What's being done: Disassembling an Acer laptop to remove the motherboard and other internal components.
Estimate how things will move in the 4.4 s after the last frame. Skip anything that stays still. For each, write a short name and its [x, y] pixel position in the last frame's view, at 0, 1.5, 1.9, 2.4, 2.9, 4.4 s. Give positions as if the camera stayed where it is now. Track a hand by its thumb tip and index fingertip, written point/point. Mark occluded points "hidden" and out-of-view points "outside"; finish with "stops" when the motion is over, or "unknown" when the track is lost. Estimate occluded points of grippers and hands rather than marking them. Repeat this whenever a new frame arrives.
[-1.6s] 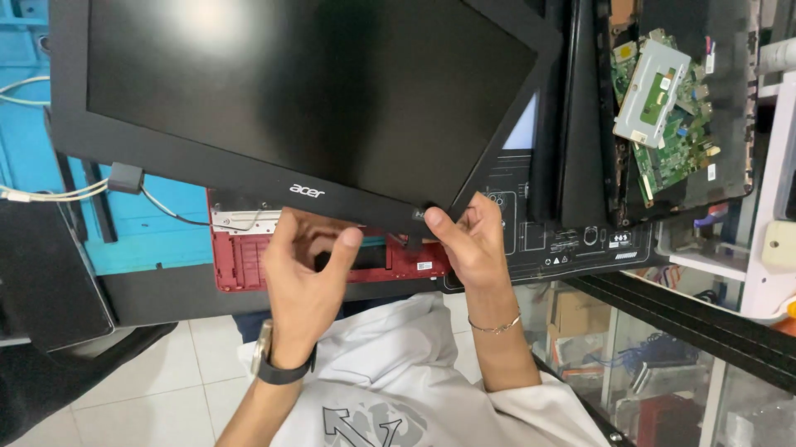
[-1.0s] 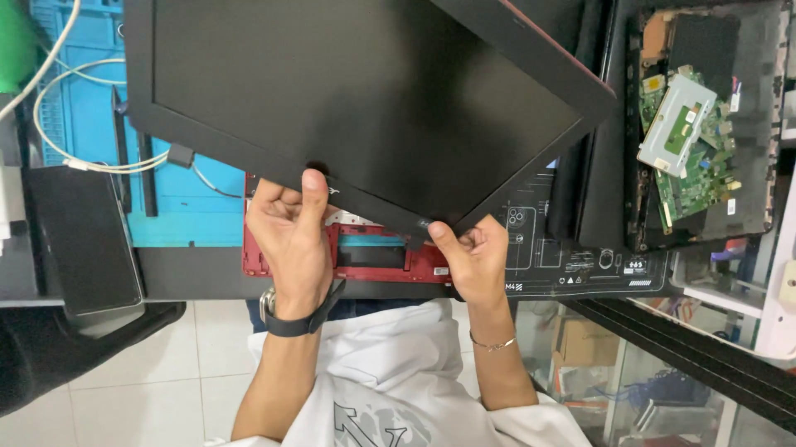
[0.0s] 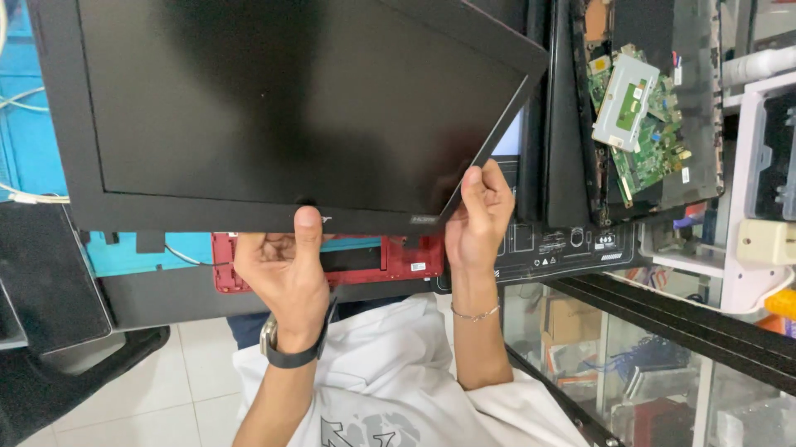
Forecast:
Acer laptop screen with red lid: [298, 97] [336, 125] [342, 102] [339, 90] [336, 80] [326, 118]
left hand: [309, 214]/[300, 216] [171, 98]/[186, 135] [130, 52]/[138, 77] unknown
right hand: [473, 169]/[467, 175] [497, 111]/[488, 143] [522, 57]/[507, 67] unknown

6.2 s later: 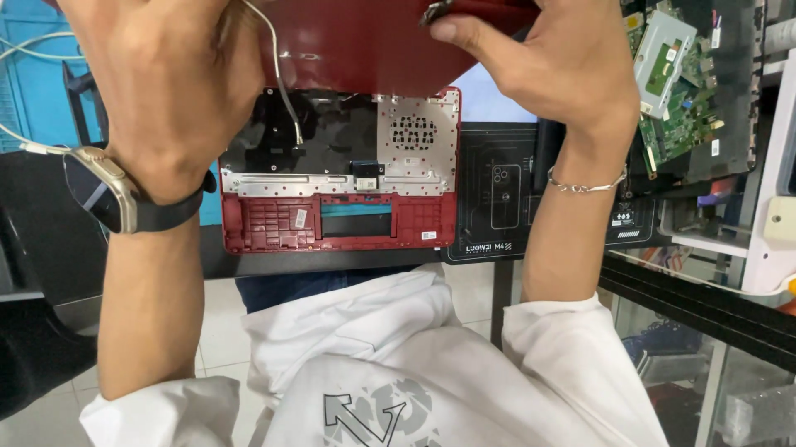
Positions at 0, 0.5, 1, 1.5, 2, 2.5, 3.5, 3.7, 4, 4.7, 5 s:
Acer laptop screen with red lid: [342, 37] [316, 55] [268, 78] [281, 112] [287, 93] [294, 76] [311, 164] [309, 172] [332, 141] outside outside
left hand: [199, 35]/[227, 30] [287, 68]/[301, 49] [378, 107]/[405, 73] [393, 138]/[408, 125] [426, 134]/[442, 103] [420, 120]/[445, 99] [371, 232]/[381, 229] [366, 252]/[369, 254] [346, 259]/[340, 248] [177, 1]/[168, 3] [169, 4]/[158, 3]
right hand: [454, 30]/[463, 9] [461, 63]/[457, 38] [454, 101]/[462, 73] [451, 139]/[471, 118] [440, 129]/[457, 124] [448, 118]/[465, 120] [489, 202]/[454, 220] [447, 237]/[434, 242] [456, 229]/[437, 233] [449, 45]/[449, 31] [444, 37]/[450, 35]

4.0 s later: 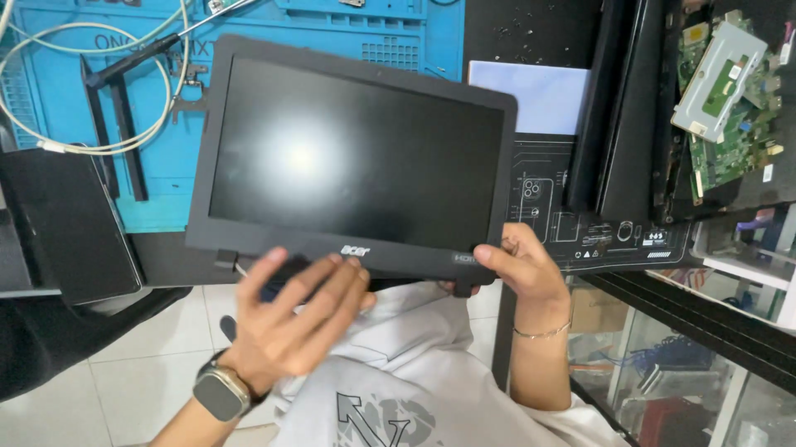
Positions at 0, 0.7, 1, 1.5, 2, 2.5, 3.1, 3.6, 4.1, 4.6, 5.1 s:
Acer laptop screen with red lid: [357, 159] outside outside [364, 6] outside outside outside [436, 48] [233, 60] [345, 5] [353, 8]
left hand: [368, 288]/[363, 277] [198, 8]/[189, 10] [190, 8]/[178, 7] [189, 24]/[181, 17] [190, 37]/[170, 31] [198, 36]/[183, 35] [179, 26]/[168, 28] [440, 250]/outside [69, 153]/[75, 133] outside outside
right hand: [480, 254]/[460, 255] [486, 57]/[486, 41] [480, 47]/[485, 44] [487, 47]/[490, 39] [496, 36]/[501, 17] [473, 48]/[475, 34] [492, 48]/[489, 15] [461, 155]/[458, 103] [493, 157]/[573, 76] [506, 38]/[509, 26] [514, 26]/[511, 20]

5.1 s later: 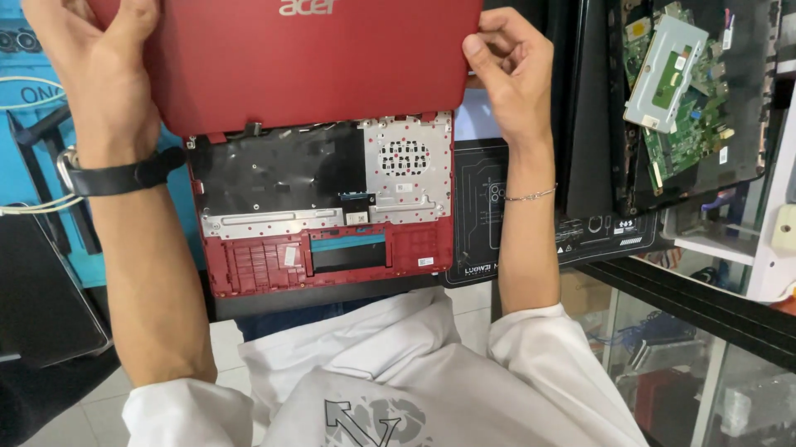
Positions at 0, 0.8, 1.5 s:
left hand: [148, 3]/outside [149, 21]/outside [148, 40]/outside
right hand: [468, 37]/[465, 31] [452, 61]/[468, 24] [457, 57]/[483, 48]

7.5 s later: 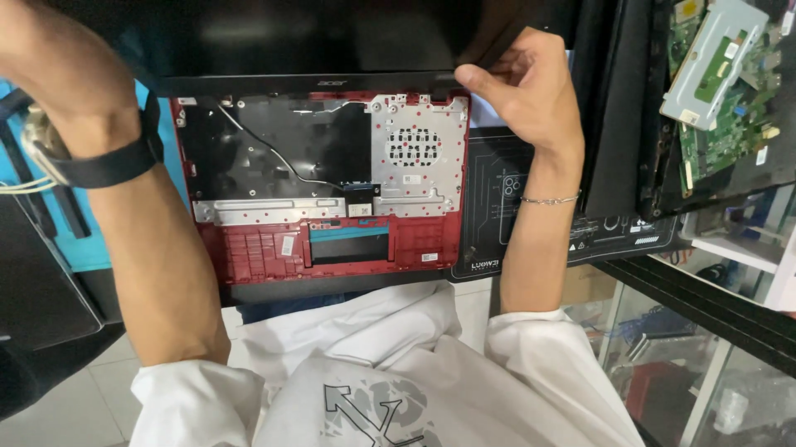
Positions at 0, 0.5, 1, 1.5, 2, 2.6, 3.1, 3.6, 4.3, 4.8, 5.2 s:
Acer laptop screen with red lid: [323, 27] [338, 23] [331, 22] [296, 88] [321, 156] [286, 90] [321, 19] [330, 12] [329, 16] stops
red laptop palmrest chassis: [327, 192] [327, 192] [327, 192] [327, 192] [327, 192] [327, 192] [327, 192] [318, 182] [323, 183] [332, 171] [332, 171]
right hand: [459, 74]/[469, 58] [456, 82]/[472, 67] [454, 83]/[465, 71] [455, 102]/[446, 78] [460, 125]/[444, 89] [454, 109]/[441, 80] [447, 92]/[461, 82] [450, 84]/[479, 88] [451, 77]/[466, 56] [450, 71]/[484, 57] [449, 75]/[484, 62]

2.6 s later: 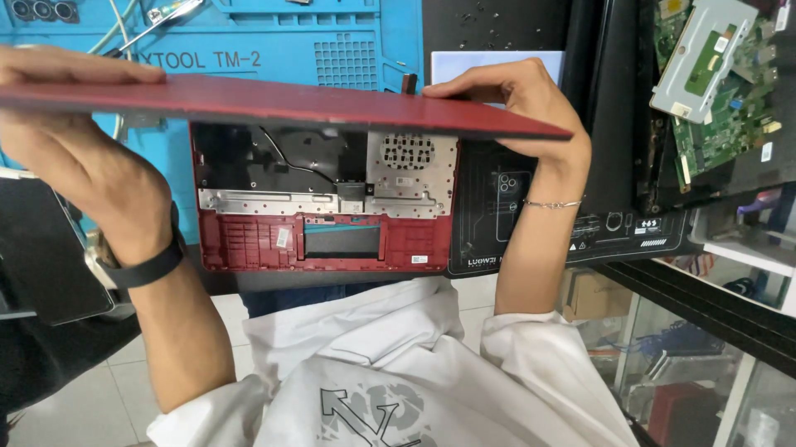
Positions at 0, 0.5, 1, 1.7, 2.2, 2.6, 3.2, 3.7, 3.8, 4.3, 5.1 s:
Acer laptop screen with red lid: [286, 102] [322, 32] [331, 25] [330, 29] [322, 27] [324, 28] [331, 28] [336, 20] [349, 18] [345, 7] outside
left hand: [50, 123]/[103, 74] [56, 32]/[78, 34] [171, 68]/[148, 31] [170, 80]/[158, 31] [162, 75]/[154, 40] [172, 73]/[160, 35] [184, 61]/[170, 27] [188, 52]/[155, 5] [197, 59]/[168, 5] [189, 63]/[187, 15] [190, 66]/[189, 24]
right hand: [448, 119]/[435, 90] [443, 101]/[458, 91] [447, 93]/[476, 96] [446, 87]/[462, 66] [447, 80]/[480, 66] [446, 84]/[481, 71] [440, 98]/[466, 77] [439, 120]/[453, 78] [439, 117]/[450, 82] [436, 109]/[437, 90] [634, 62]/[766, 13]

